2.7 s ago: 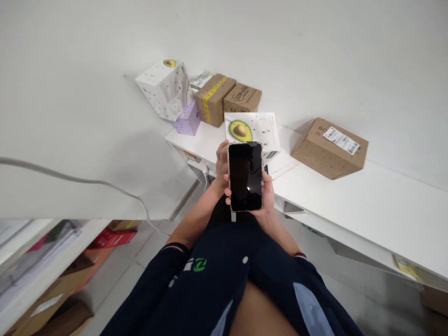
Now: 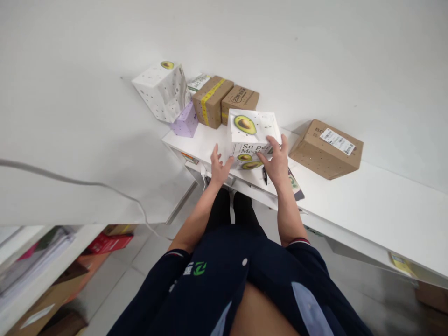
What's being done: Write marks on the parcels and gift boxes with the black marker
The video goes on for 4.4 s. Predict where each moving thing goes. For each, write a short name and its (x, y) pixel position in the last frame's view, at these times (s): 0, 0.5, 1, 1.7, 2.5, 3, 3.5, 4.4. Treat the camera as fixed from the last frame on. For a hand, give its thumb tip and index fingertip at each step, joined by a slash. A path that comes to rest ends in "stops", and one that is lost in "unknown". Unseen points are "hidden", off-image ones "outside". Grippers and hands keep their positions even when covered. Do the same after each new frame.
large white avocado gift box: (255, 137) (301, 139) (355, 120) stops
small printed cardboard parcel with yellow tape: (240, 100) (240, 100) (240, 100) (240, 100) (221, 129) (214, 127) (207, 125) (242, 152)
left hand: (233, 156)/(223, 143) (275, 166)/(277, 149) (269, 177)/(275, 171) (240, 164)/(242, 164) (212, 156)/(212, 155) unknown
right hand: (259, 152)/(266, 136) (311, 169)/(331, 164) (347, 155)/(343, 156) (250, 129)/(253, 119) (262, 160)/(259, 162) (228, 134)/(232, 128) (215, 142)/(223, 130) unknown

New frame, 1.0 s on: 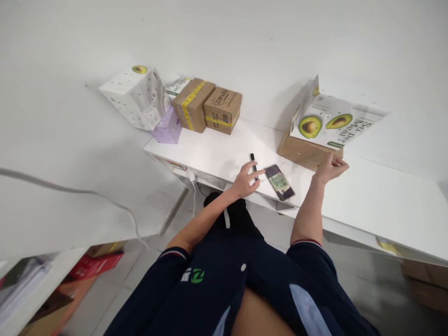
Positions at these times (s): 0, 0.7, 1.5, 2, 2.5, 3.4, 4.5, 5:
small printed cardboard parcel with yellow tape: (223, 110) (223, 110) (204, 136) (196, 134) (188, 133) (225, 160) (230, 160) (229, 162)
left hand: (258, 179)/(264, 172) (229, 168)/(232, 167) (199, 163)/(199, 161) unknown
right hand: (330, 151)/(327, 152) (236, 132)/(238, 122) (250, 163)/(248, 164) (213, 139)/(217, 132) (200, 148)/(208, 135) unknown

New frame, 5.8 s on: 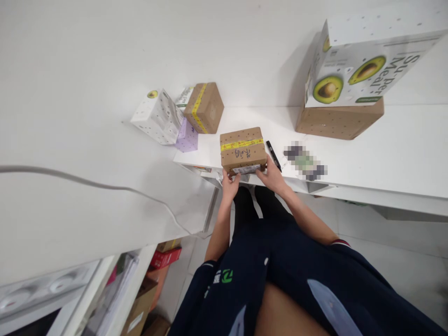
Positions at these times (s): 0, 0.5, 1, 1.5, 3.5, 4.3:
black marker: (274, 155) (274, 155) (274, 155) (274, 155) (250, 121) (238, 123)
left hand: (240, 172)/(230, 163) (240, 170)/(228, 160) (239, 169)/(223, 155) (238, 169)/(221, 154) (252, 154)/(246, 148) (250, 156)/(243, 149)
right hand: (256, 171)/(261, 151) (258, 169)/(263, 149) (259, 164)/(263, 147) (256, 163)/(261, 145) (229, 122)/(228, 125) (227, 129)/(232, 133)

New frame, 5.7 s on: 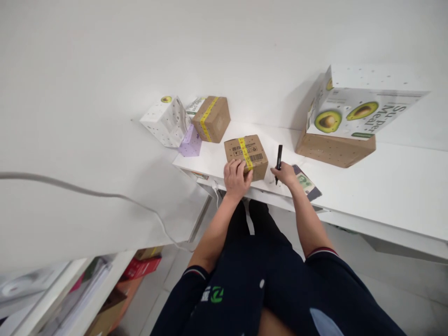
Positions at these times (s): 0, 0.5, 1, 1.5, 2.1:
smartphone with banknote in case: (305, 183) (305, 183) (302, 181) (299, 180) (318, 195)
black marker: (279, 163) (270, 175) stops
right hand: (273, 169)/(275, 170) (267, 170)/(271, 166) (301, 192)/(315, 181) (296, 188)/(307, 177) (312, 202)/(329, 193)

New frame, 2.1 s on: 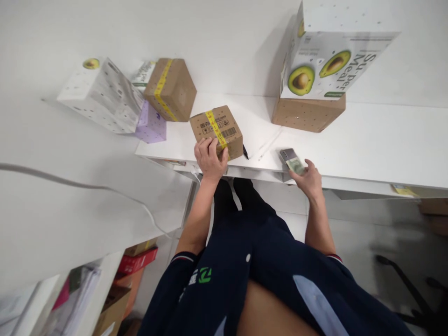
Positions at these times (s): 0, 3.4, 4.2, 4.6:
smartphone with banknote in case: (294, 163) (233, 153) (282, 159) (282, 159)
small printed cardboard parcel with yellow tape: (218, 133) (208, 126) (211, 132) (206, 130)
black marker: (245, 152) (245, 152) (245, 152) (240, 139)
left hand: (226, 148)/(218, 140) (225, 149)/(219, 140) (217, 145)/(210, 136) (208, 144)/(199, 132)
right hand: (289, 171)/(304, 161) (242, 142)/(220, 149) (251, 151)/(255, 143) (245, 149)/(244, 145)

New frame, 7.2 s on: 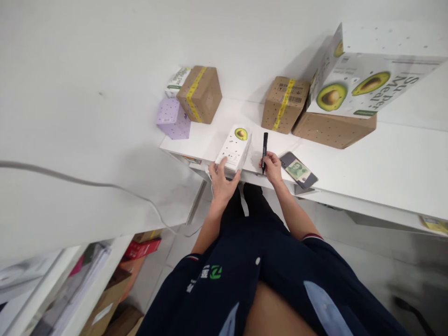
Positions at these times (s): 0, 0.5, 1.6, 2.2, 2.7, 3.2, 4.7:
slim white avocado gift box: (234, 149) (242, 150) (235, 152) (241, 155) (239, 161) (238, 161) (238, 156)
left hand: (238, 172)/(223, 157) (252, 174)/(237, 159) (236, 171)/(209, 154) (236, 171)/(226, 152) (235, 191)/(243, 183) (228, 175)/(227, 173) (223, 170)/(228, 168)
right hand: (263, 156)/(264, 155) (263, 155)/(265, 155) (263, 150)/(261, 138) (266, 149)/(259, 147) (256, 170)/(260, 173) unknown

